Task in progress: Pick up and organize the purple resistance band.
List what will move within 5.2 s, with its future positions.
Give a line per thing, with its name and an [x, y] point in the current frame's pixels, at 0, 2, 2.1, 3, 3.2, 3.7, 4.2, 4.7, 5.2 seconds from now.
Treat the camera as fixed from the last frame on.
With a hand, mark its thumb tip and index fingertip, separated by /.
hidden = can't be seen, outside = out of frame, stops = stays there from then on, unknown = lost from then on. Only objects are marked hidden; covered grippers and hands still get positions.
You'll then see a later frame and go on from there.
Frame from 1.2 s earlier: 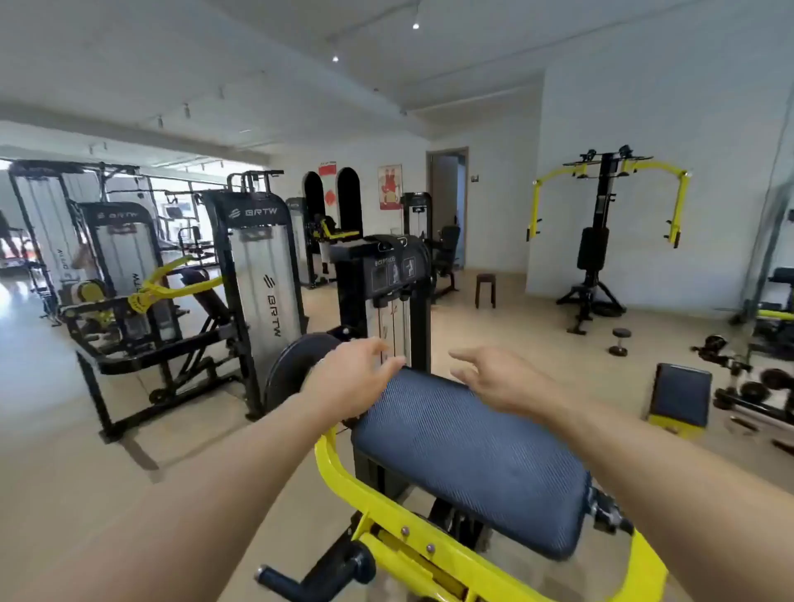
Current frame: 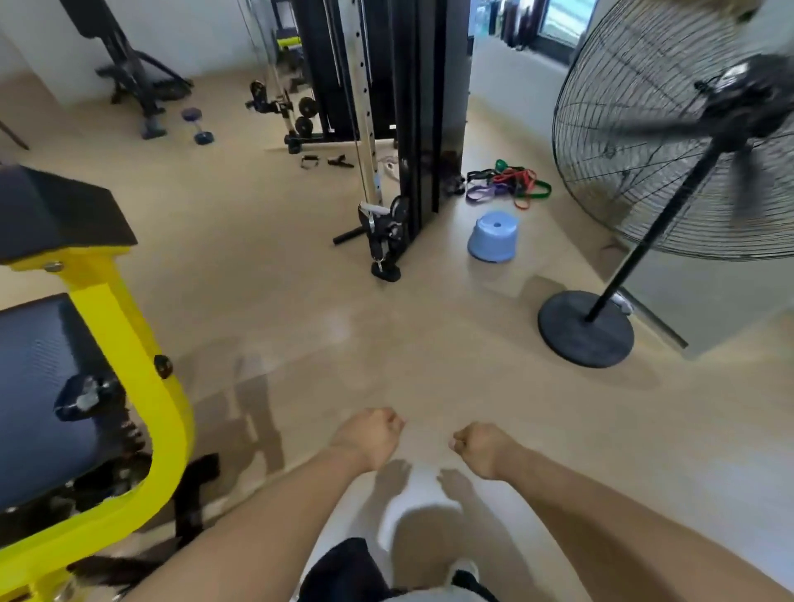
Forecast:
right hand: [455, 440]/[462, 460] [481, 151]/[481, 158] [480, 147]/[480, 156] [535, 96]/[536, 107] [538, 86]/[539, 96] [559, 74]/[559, 82] [542, 110]/[539, 115] [508, 176]/[505, 176] [503, 178]/[501, 177]

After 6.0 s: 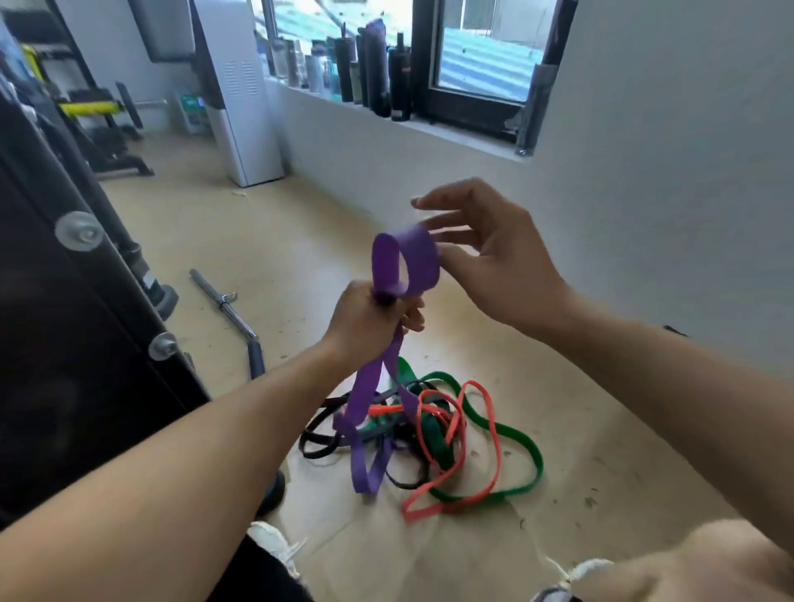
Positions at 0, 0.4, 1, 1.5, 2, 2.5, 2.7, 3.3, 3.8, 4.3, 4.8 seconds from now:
purple resistance band: [386, 341] [409, 319] [443, 371] [418, 375] [410, 291] [423, 322] [417, 366] [396, 418] [406, 411] [415, 416] [422, 394]
left hand: [411, 297]/[416, 309] [452, 249]/[444, 252] [406, 357]/[400, 296] [440, 333]/[433, 323] [398, 310]/[385, 306] [394, 349]/[381, 333] [384, 388]/[380, 372] [408, 392]/[404, 388] [412, 397]/[404, 394] [409, 399]/[406, 386] [397, 343]/[401, 322]
right hand: [431, 247]/[428, 209] [377, 404]/[382, 376] [435, 319]/[431, 282] [419, 383]/[420, 355] [450, 262]/[458, 247] [509, 294]/[481, 275] [519, 324]/[495, 315] [411, 398]/[403, 379] [422, 377]/[435, 357] [421, 379]/[409, 358] [408, 391]/[417, 373]

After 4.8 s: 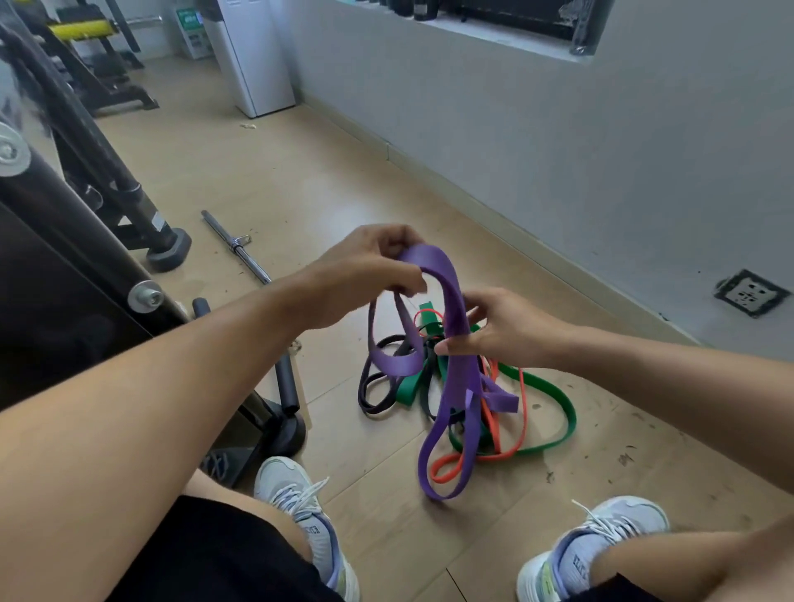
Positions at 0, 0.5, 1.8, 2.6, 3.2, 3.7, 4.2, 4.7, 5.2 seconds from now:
purple resistance band: [447, 348] [445, 340] [428, 316] [438, 376] [437, 367] [421, 313] [423, 326] [404, 320] [421, 319]
left hand: [419, 294]/[425, 268] [428, 337]/[421, 284] [422, 242]/[392, 241] [455, 324]/[423, 305] [450, 318]/[428, 287] [408, 281]/[398, 262] [456, 272]/[433, 248] [434, 232]/[403, 227] [425, 268]/[413, 194]
right hand: [432, 350]/[443, 329] [443, 327]/[445, 288] [444, 325]/[469, 313] [445, 346]/[441, 312] [429, 360]/[429, 336] [468, 266]/[459, 235] [439, 280]/[434, 226] [447, 324]/[451, 302] [448, 328]/[440, 305]

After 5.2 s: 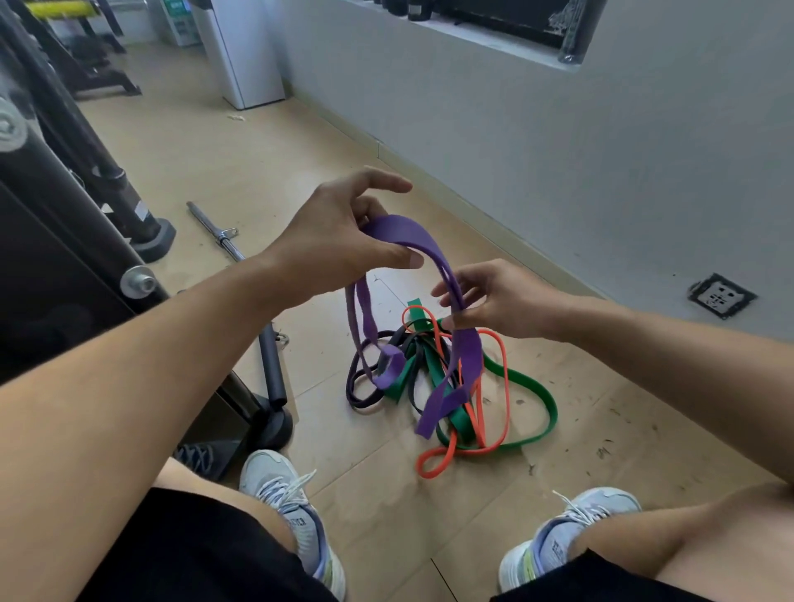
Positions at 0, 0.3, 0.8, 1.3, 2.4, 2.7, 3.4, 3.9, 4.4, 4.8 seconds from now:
purple resistance band: [416, 310] [408, 321] [395, 338] [413, 328] [410, 295] [398, 298] [427, 285] [454, 361] [418, 352] [402, 356]
left hand: [422, 260]/[411, 188] [447, 260]/[443, 191] [431, 235]/[417, 176] [442, 254]/[434, 196] [365, 192]/[353, 151] [434, 189]/[421, 142] [320, 198]/[305, 167] [423, 353]/[422, 253] [410, 353]/[433, 272] [395, 355]/[408, 292]
right hand: [440, 320]/[433, 298] [400, 348]/[400, 311] [384, 360]/[387, 344] [387, 349]/[423, 327] [420, 351]/[428, 332] [358, 373]/[365, 326] [421, 318]/[428, 288] [429, 338]/[431, 291] [423, 351]/[426, 293] [412, 347]/[412, 331]

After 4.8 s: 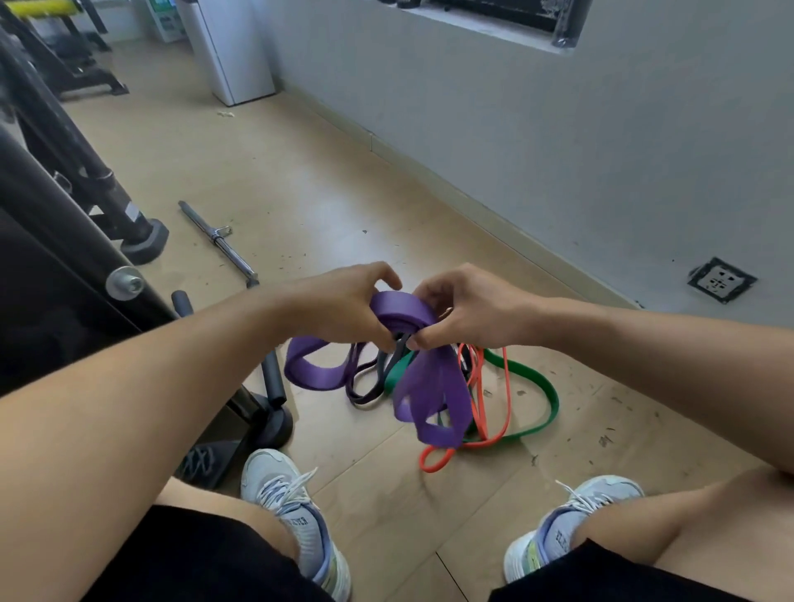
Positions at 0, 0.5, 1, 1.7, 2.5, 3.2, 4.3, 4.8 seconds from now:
purple resistance band: [399, 351] [367, 365] [387, 333] [383, 322] [385, 339] [405, 331] [412, 314] [415, 326]
left hand: [392, 350]/[403, 286] [412, 359]/[397, 329] [395, 309]/[397, 292] [358, 307]/[359, 293] [381, 321]/[381, 306] [398, 314]/[396, 289] [407, 288]/[395, 272] [422, 288]/[410, 273]
right hand: [409, 342]/[408, 325] [441, 368]/[424, 318] [462, 390]/[445, 364] [505, 314]/[496, 311] [468, 383]/[459, 332] [433, 324]/[429, 302] [434, 311]/[428, 293] [435, 309]/[434, 288]

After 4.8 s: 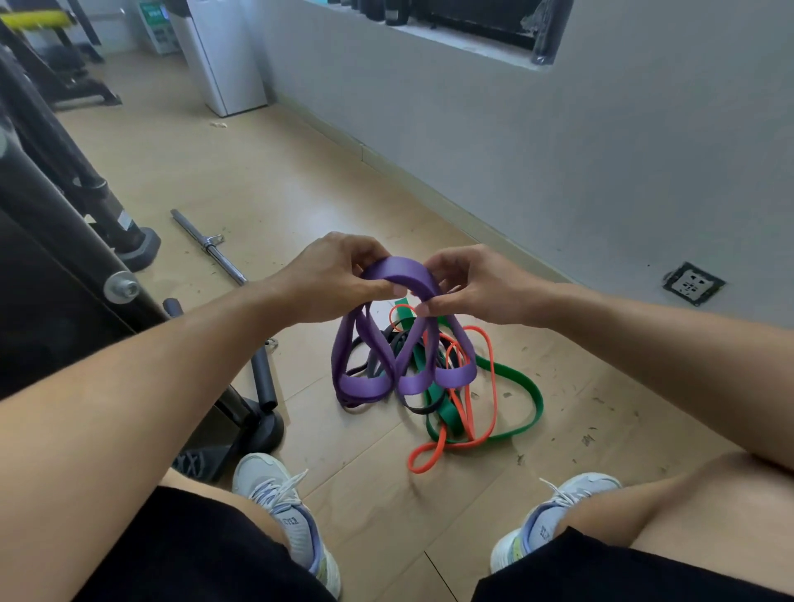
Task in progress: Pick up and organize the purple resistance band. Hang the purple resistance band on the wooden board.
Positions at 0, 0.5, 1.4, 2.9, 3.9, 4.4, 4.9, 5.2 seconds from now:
purple resistance band: [399, 325] [445, 321] [556, 231] hidden hidden hidden hidden hidden
left hand: [406, 289]/[395, 275] [431, 304]/[421, 281] [541, 217]/[541, 204] unknown
right hand: [418, 309]/[417, 289] [448, 285]/[444, 262] [567, 230]/[564, 195] unknown

